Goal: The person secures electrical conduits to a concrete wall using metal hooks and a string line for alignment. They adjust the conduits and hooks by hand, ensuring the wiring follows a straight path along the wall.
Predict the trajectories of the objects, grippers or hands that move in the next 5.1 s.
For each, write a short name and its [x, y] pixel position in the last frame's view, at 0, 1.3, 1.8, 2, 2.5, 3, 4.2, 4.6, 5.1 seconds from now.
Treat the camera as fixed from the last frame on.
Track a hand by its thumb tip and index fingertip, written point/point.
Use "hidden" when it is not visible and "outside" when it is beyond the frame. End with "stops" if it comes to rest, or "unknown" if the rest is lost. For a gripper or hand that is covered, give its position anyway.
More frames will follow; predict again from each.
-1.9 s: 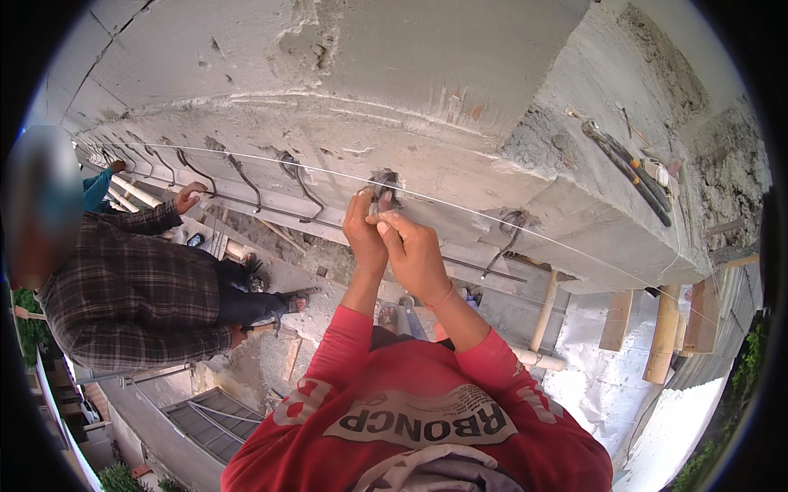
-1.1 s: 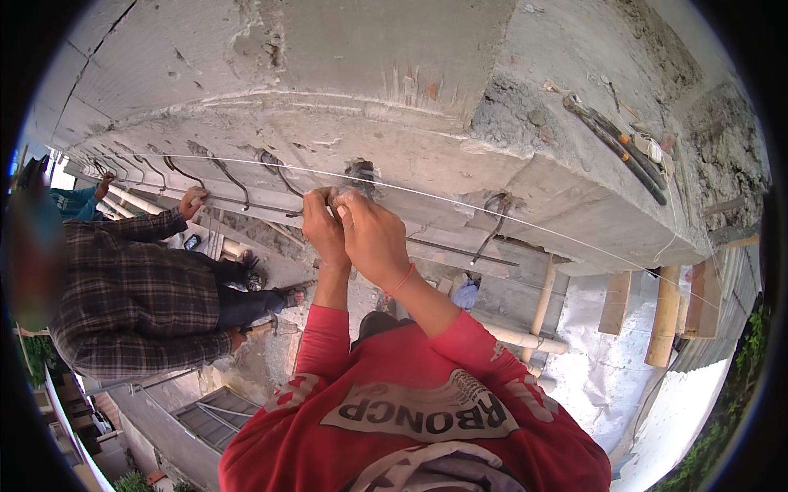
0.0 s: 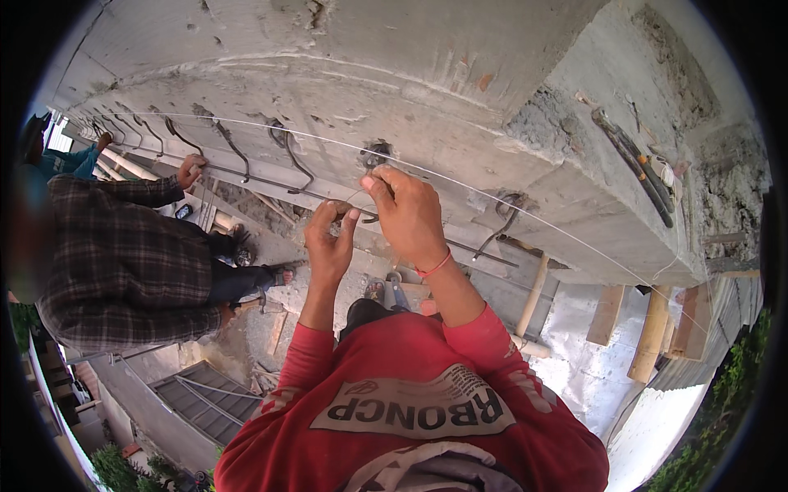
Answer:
thin metal tie wire: [359, 191] [394, 249] [418, 240] [406, 277] [406, 284] [436, 270] [426, 252] [422, 244] [422, 228]
left hand: [354, 211]/[348, 213] [381, 248]/[399, 238] [383, 271]/[410, 274] [380, 247]/[401, 243] [382, 254]/[388, 247] [424, 252]/[427, 256] [402, 229]/[417, 232] [394, 222]/[403, 218] [416, 224]/[414, 219]
right hand: [367, 177]/[370, 184] [398, 265]/[394, 257] [432, 265]/[423, 259] [421, 281]/[414, 280] [422, 299]/[417, 301] [448, 281]/[440, 271] [442, 260]/[435, 262] [444, 247]/[435, 251] [431, 229]/[421, 241]

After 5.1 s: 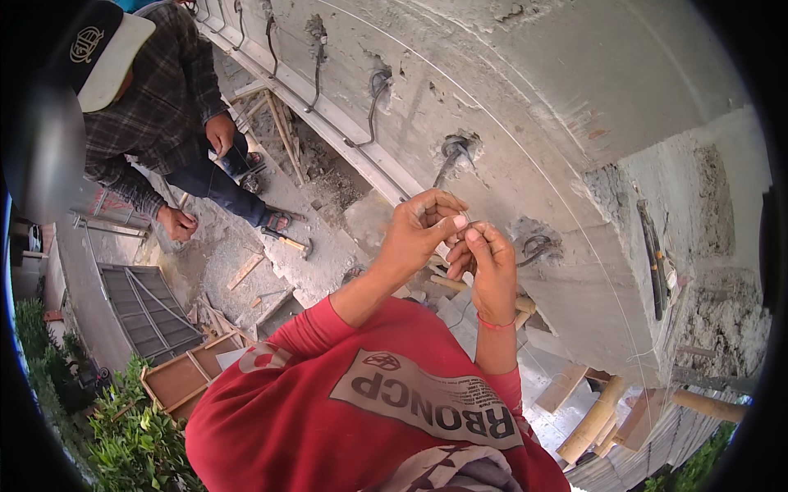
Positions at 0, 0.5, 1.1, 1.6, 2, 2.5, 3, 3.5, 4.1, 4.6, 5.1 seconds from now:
thin metal tie wire: [465, 225] [461, 236] [463, 237] [456, 248] [464, 242] [460, 253] [473, 264] [481, 266] [462, 282] [436, 290] [457, 279]
left hand: [464, 218]/[462, 214] [453, 225]/[449, 222] [448, 224]/[446, 216] [449, 226]/[456, 225] [439, 181]/[447, 184] [448, 193]/[457, 193] [465, 217]/[469, 216] [469, 222]/[477, 223] [462, 229]/[467, 230] [434, 230]/[440, 229] [440, 233]/[442, 233]
right hand: [472, 230]/[457, 236] [469, 246]/[463, 232] [471, 255]/[471, 240] [467, 259]/[459, 249] [464, 273]/[460, 251] [471, 288]/[464, 270] [484, 288]/[477, 273] [496, 289]/[489, 275] [476, 312]/[468, 305] [449, 335]/[442, 327] [471, 311]/[468, 301]

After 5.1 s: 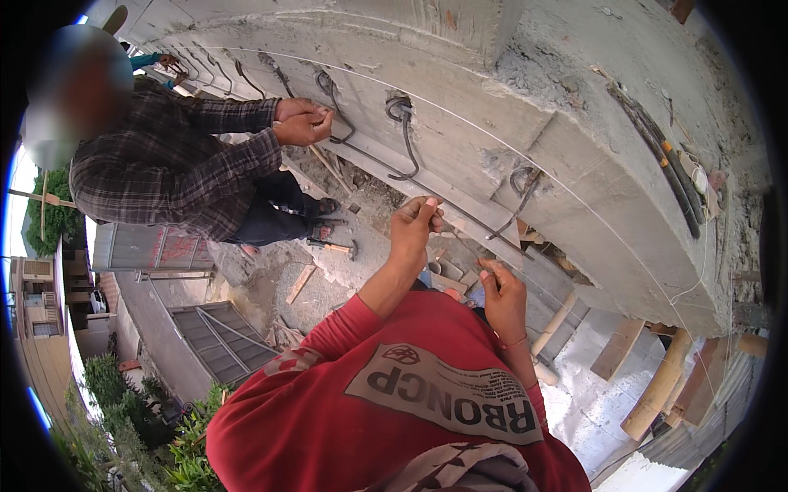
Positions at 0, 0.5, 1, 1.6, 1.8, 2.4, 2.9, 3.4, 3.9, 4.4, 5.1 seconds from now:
thin metal tie wire: [462, 242] [466, 237] [487, 225] [488, 226] [488, 223] [483, 224] [481, 225] [482, 229] [475, 239] [473, 250] hidden
left hand: [432, 199]/[438, 199] [447, 208]/[451, 215] [430, 187]/[443, 198] [419, 189]/[429, 196] [419, 188]/[429, 196] unknown
right hand: [483, 273]/[480, 263] [480, 265]/[475, 249] [499, 260]/[490, 256] [502, 259]/[493, 254] [500, 255]/[491, 252] [498, 257]/[489, 253] [496, 261]/[488, 258] [499, 263]/[491, 260] [494, 263]/[486, 259] [493, 281]/[488, 269] unknown

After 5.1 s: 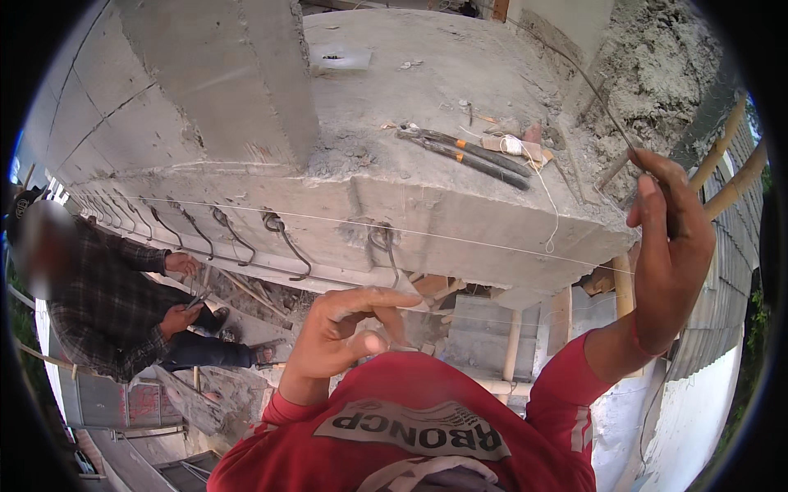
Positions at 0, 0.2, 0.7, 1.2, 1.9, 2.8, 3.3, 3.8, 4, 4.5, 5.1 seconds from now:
thin metal tie wire: [591, 89] [392, 58] [352, 122] [357, 107] stops
long black pincers with orange bands: [462, 149] [462, 149] [455, 148] [446, 128] [383, 105] [385, 115] stops
left hand: [368, 343]/[392, 279] [414, 373]/[434, 335] [393, 374]/[396, 341] [406, 360]/[409, 328] [379, 348]/[373, 326] [410, 337]/[408, 316] [406, 347]/[404, 328] [413, 345]/[409, 328] [410, 349]/[404, 333] [414, 348]/[410, 332] [406, 352]/[401, 337]
right hand: [641, 196]/[631, 172] [474, 67]/[470, 64] [436, 141]/[421, 111] [430, 111]/[417, 89] [378, 89]/[364, 74] [442, 34]/outside [497, 199]/[415, 151] [511, 343]/[438, 310] [507, 321]/[437, 291] [514, 311]/[450, 275] [518, 291]/[459, 245]

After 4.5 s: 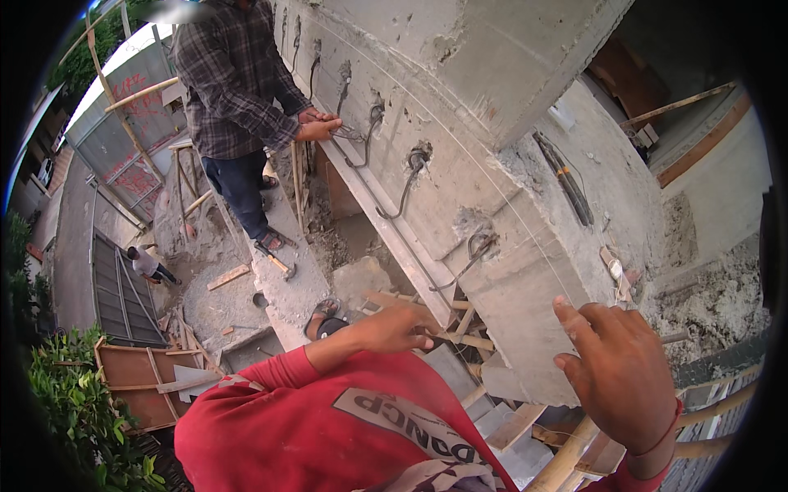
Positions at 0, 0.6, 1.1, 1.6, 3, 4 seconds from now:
left hand: [429, 346]/[434, 332] [416, 344]/[420, 330] [380, 335]/[382, 323] [417, 293]/[413, 283] [425, 290]/[418, 287] [288, 330]/[285, 332]
right hand: [568, 366]/[564, 304] [578, 356]/[580, 293] [589, 378]/[598, 310] [500, 427]/[503, 389] [501, 423]/[521, 381] [443, 379]/[453, 352]

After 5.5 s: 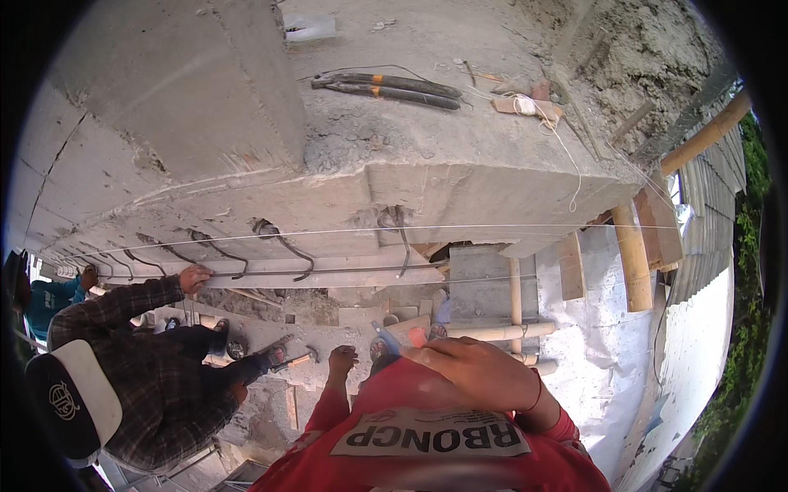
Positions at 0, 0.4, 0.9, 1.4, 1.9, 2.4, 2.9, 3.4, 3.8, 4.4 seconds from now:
left hand: [353, 347]/[354, 348] [358, 340]/[359, 341] [536, 328]/[543, 321] [683, 265]/[692, 241] [665, 245]/[672, 240] [670, 256]/[669, 248] [666, 257]/[667, 254] [668, 260]/[669, 257] [670, 261]/[668, 257] [678, 265]/[665, 252]
right hand: [427, 383]/[411, 346] [682, 338]/[690, 322] unknown

